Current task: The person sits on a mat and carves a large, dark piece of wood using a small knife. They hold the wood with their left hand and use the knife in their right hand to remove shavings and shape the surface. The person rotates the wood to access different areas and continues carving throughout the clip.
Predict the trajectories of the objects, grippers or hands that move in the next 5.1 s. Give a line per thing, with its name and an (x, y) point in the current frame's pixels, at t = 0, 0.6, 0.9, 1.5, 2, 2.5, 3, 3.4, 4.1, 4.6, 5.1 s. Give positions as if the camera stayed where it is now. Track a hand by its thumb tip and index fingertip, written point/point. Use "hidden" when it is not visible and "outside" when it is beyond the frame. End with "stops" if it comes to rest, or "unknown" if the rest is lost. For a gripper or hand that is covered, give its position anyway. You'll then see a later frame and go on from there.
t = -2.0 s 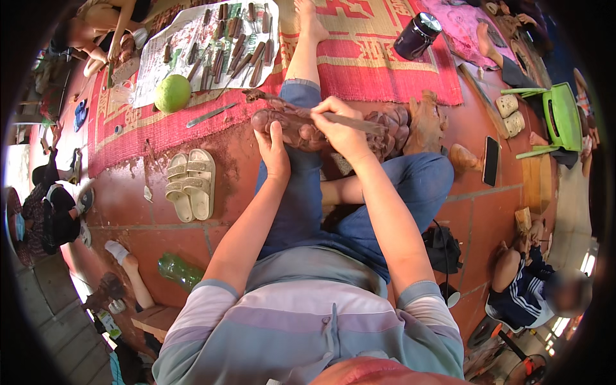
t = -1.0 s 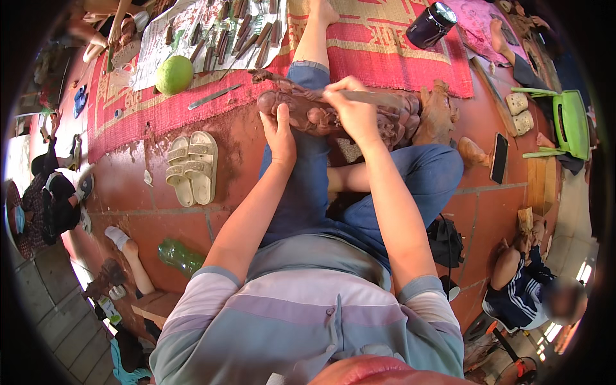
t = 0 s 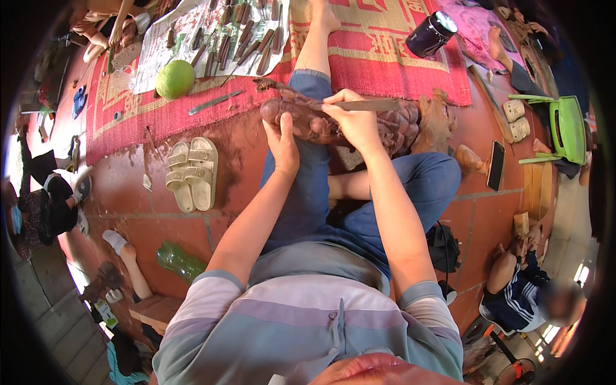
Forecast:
flat steel carving knife: (360, 105) (372, 96) (372, 98) (364, 100) (368, 98) (370, 96) (371, 93) (372, 91) (364, 80) (354, 78) (343, 75)
right hand: (331, 103)/(333, 103) (335, 99)/(337, 99) (335, 97)/(336, 96) (328, 101)/(330, 99) (328, 98)/(330, 97) (332, 96)/(334, 97) (336, 93)/(338, 93) (338, 91)/(341, 89) (321, 92)/(327, 90) (320, 91)/(325, 92) (312, 93)/(318, 91)

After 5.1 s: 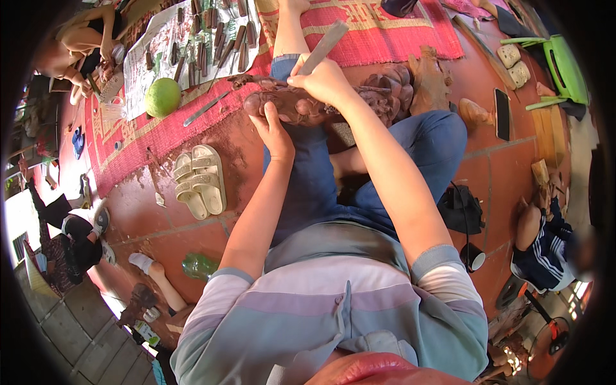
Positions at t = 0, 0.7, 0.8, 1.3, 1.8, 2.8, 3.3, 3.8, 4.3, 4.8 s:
flat steel carving knife: (320, 52) (331, 44) (314, 51) (351, 52) (349, 70) (356, 101) (365, 94) (349, 93) (363, 83) (346, 72)
right hand: (292, 77)/(298, 74) (294, 75)/(300, 72) (294, 79)/(298, 74) (309, 68)/(316, 67) (305, 82)/(312, 80) (316, 92)/(320, 92) (324, 81)/(328, 82) (313, 88)/(317, 87) (322, 80)/(327, 81) (310, 81)/(316, 79)

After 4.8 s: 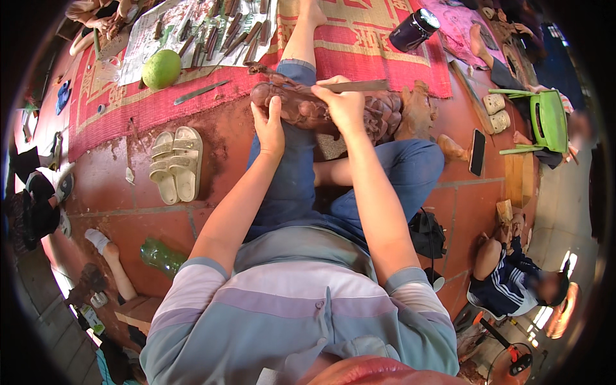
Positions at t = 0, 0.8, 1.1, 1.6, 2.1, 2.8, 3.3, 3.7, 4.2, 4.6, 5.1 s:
flat steel carving knife: (349, 87) (341, 85) (348, 93) (359, 94) (364, 98) (365, 92) (362, 89) (349, 89) (366, 89) (354, 86) (361, 82)
right hand: (315, 88)/(320, 87) (314, 88)/(319, 86) (318, 91)/(322, 90) (321, 89)/(325, 90) (327, 89)/(330, 89) (327, 90)/(330, 89) (325, 90)/(329, 89) (318, 91)/(321, 91) (323, 84)/(327, 85) (319, 86)/(323, 87) (333, 79)/(336, 78)

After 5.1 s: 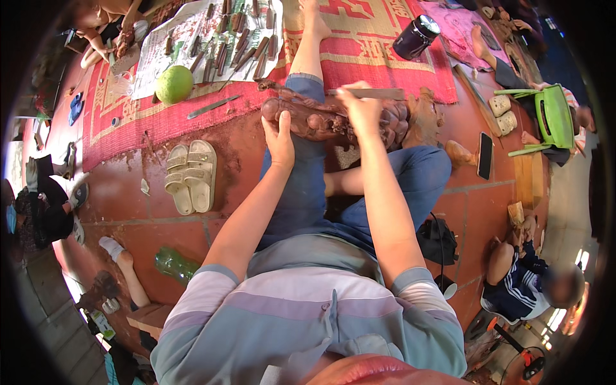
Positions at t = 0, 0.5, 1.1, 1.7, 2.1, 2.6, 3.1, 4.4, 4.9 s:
flat steel carving knife: (366, 93) (363, 91) (363, 93) (424, 118) (428, 122) (423, 116) (427, 121) (342, 135) (336, 131)
left hand: (283, 112)/(273, 102) (280, 113)/(272, 103) (280, 113)/(271, 102) (288, 147)/(287, 130) (296, 118)/(308, 98) (308, 110)/(312, 104) (314, 103)/(316, 98) (317, 167)/(310, 136) (318, 167)/(309, 133)
right hand: (338, 91)/(341, 90) (331, 93)/(333, 92) (336, 94)/(338, 93) (405, 107)/(405, 106) (402, 108)/(401, 103) (398, 106)/(398, 103) (400, 111)/(403, 108) (330, 127)/(337, 129) (319, 124)/(325, 122)

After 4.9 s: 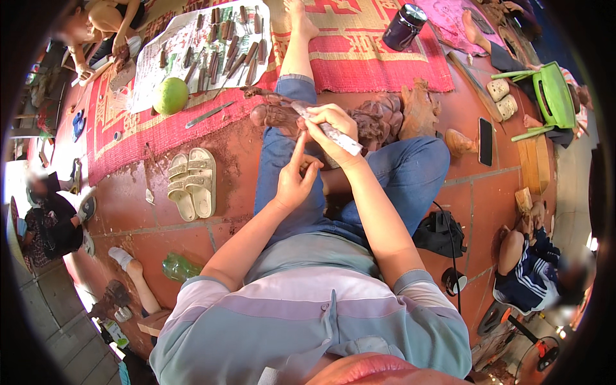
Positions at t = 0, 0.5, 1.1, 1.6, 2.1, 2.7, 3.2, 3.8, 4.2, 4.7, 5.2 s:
dark carved wooden statue: (328, 119) (330, 120) (330, 123) (327, 122) (336, 125) (338, 122) (333, 113) (315, 97) (315, 103) (339, 117) (329, 122)
flat steel carving knife: (327, 129) (338, 134) (333, 134) (326, 131) (335, 130) (343, 125) (383, 131) (385, 133) (381, 134) (373, 134) (381, 137)
left hand: (314, 166)/(302, 133) (325, 157)/(309, 125) (323, 155)/(308, 123) (326, 152)/(306, 121) (323, 157)/(305, 123) (320, 148)/(322, 123) (284, 102)/(290, 90) (275, 86)/(277, 78) (272, 85)/(276, 81) (301, 106)/(300, 97) (288, 124)/(299, 109)
right hand: (310, 123)/(316, 121) (321, 129)/(325, 126) (318, 128)/(320, 131) (313, 124)/(314, 128) (319, 125)/(320, 126) (331, 121)/(332, 124) (371, 121)/(374, 122) (372, 124)/(374, 121) (366, 126)/(369, 124) (359, 126)/(361, 120) (372, 133)/(373, 124)

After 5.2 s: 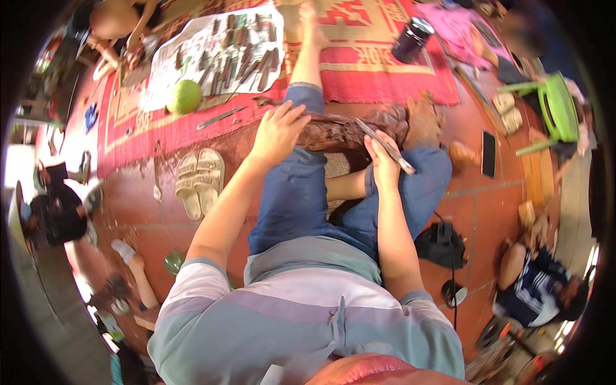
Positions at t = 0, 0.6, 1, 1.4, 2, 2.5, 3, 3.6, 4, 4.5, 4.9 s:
dark carved wooden statue: (335, 130) (336, 130) (335, 128) (335, 130) (335, 131) (334, 129) (343, 127) (354, 132) (345, 125) (341, 130) (343, 122)
flat steel carving knife: (385, 146) (385, 149) (365, 139) (315, 122) (311, 123) (311, 114) (286, 103) (278, 101) (286, 104) (309, 116) (320, 118)
left hand: (295, 131)/(306, 116) (249, 139)/(260, 130) (268, 130)/(272, 120) (281, 127)/(272, 116) (283, 126)/(272, 115) (285, 127)/(274, 116) (278, 125)/(274, 115) (265, 124)/(267, 114) (277, 120)/(282, 113) (281, 128)/(275, 117) (289, 124)/(280, 113)
right hand: (377, 141)/(377, 133) (377, 143)/(375, 133) (345, 131)/(348, 125) (301, 117)/(304, 114) (299, 116)/(298, 112) (298, 112)/(300, 110) (285, 126)/(281, 114) (287, 117)/(286, 112) (291, 126)/(291, 119) (300, 118)/(301, 115) (309, 114)/(312, 113)

